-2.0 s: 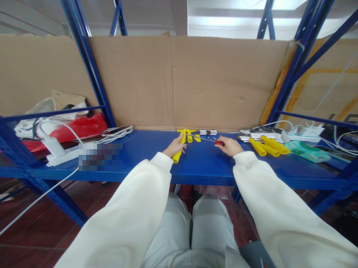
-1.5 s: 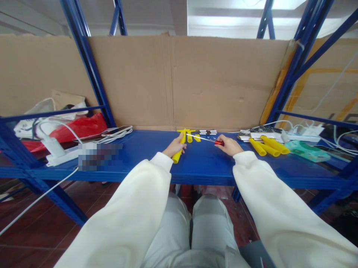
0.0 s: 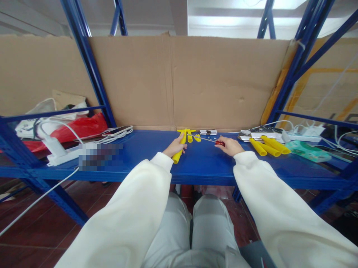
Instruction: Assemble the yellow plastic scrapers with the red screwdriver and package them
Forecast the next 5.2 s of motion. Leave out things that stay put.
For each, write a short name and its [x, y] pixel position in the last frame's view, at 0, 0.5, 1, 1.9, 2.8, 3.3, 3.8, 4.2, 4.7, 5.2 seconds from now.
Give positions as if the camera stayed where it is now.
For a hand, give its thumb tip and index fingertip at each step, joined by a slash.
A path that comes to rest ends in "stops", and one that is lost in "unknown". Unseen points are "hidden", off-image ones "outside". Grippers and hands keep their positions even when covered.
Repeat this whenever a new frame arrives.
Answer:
black and white packaging card: [209, 132] [209, 132] [209, 132] [209, 132] [209, 132] [209, 132] [209, 132] [209, 132] [207, 132] [207, 123]
left hand: [186, 145]/[183, 133] [186, 146]/[183, 134] [187, 145]/[184, 133] [192, 144]/[185, 133] [187, 141]/[185, 135] [177, 142]/[182, 140] [169, 147]/[175, 146] [170, 149]/[177, 149] [173, 152]/[181, 152] [171, 150]/[179, 150]
right hand: [215, 144]/[217, 144] [215, 144]/[215, 144] [214, 146]/[214, 147] [216, 148]/[216, 149] [219, 145]/[218, 142] [218, 142]/[215, 141] [212, 138]/[214, 136] unknown

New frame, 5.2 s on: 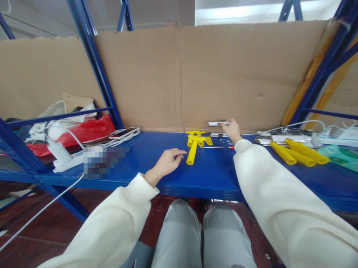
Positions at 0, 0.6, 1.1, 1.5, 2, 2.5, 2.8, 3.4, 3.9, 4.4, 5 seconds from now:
yellow plastic scraper: [193, 150] [193, 150] [193, 148] [193, 149] [190, 140] [185, 139] [180, 137] [185, 135] [191, 136] [206, 142] [215, 150]
black and white packaging card: [219, 124] [220, 129] [219, 132] [218, 131] [216, 130] [213, 130] [215, 128] [210, 133] [208, 135] stops
left hand: [180, 155]/[189, 154] [197, 129]/[201, 123] [190, 138]/[191, 137] [196, 143]/[193, 146] [190, 133]/[189, 133] [180, 134]/[181, 133] [174, 134]/[173, 133] [183, 131]/[183, 130] [188, 131]/[186, 131] [195, 131]/[194, 135] [194, 128]/[200, 135]
right hand: [222, 123]/[226, 120] [226, 128]/[229, 125] [226, 131]/[229, 126] [225, 131]/[229, 125] [224, 131]/[228, 125] [219, 132]/[222, 130] [220, 131]/[224, 130] [214, 135]/[218, 136] [213, 137]/[218, 138] stops

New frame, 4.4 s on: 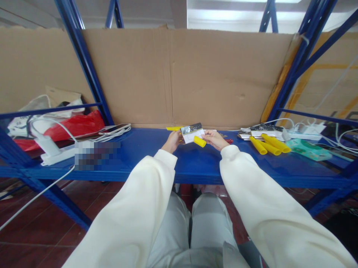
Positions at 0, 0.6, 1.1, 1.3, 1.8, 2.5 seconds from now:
yellow plastic scraper: [193, 137] [201, 144] [203, 144] [203, 144] [203, 144] [202, 148]
left hand: [184, 128]/[183, 130] [183, 125]/[189, 131] [186, 129]/[188, 131] [184, 126]/[188, 131] [191, 135]/[190, 132] [185, 136]/[184, 130]
right hand: [199, 136]/[203, 135] [199, 133]/[204, 133] [201, 133]/[205, 132] [202, 133]/[205, 132] [201, 134]/[203, 132] [196, 144]/[196, 133]

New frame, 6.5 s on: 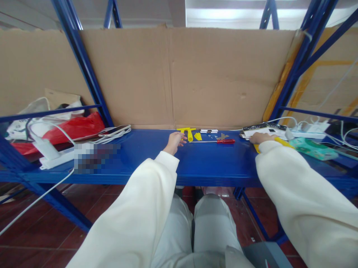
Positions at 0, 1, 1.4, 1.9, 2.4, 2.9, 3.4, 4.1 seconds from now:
yellow plastic scraper: [182, 132] [182, 132] [181, 134] [177, 135] [180, 135] [176, 135] [168, 144] [166, 144]
left hand: [184, 135]/[184, 134] [178, 139]/[180, 135] [183, 144]/[183, 137] [178, 139]/[178, 138] [180, 140]/[182, 136] [178, 143]/[180, 139] [175, 140]/[174, 137] [171, 140]/[171, 138]

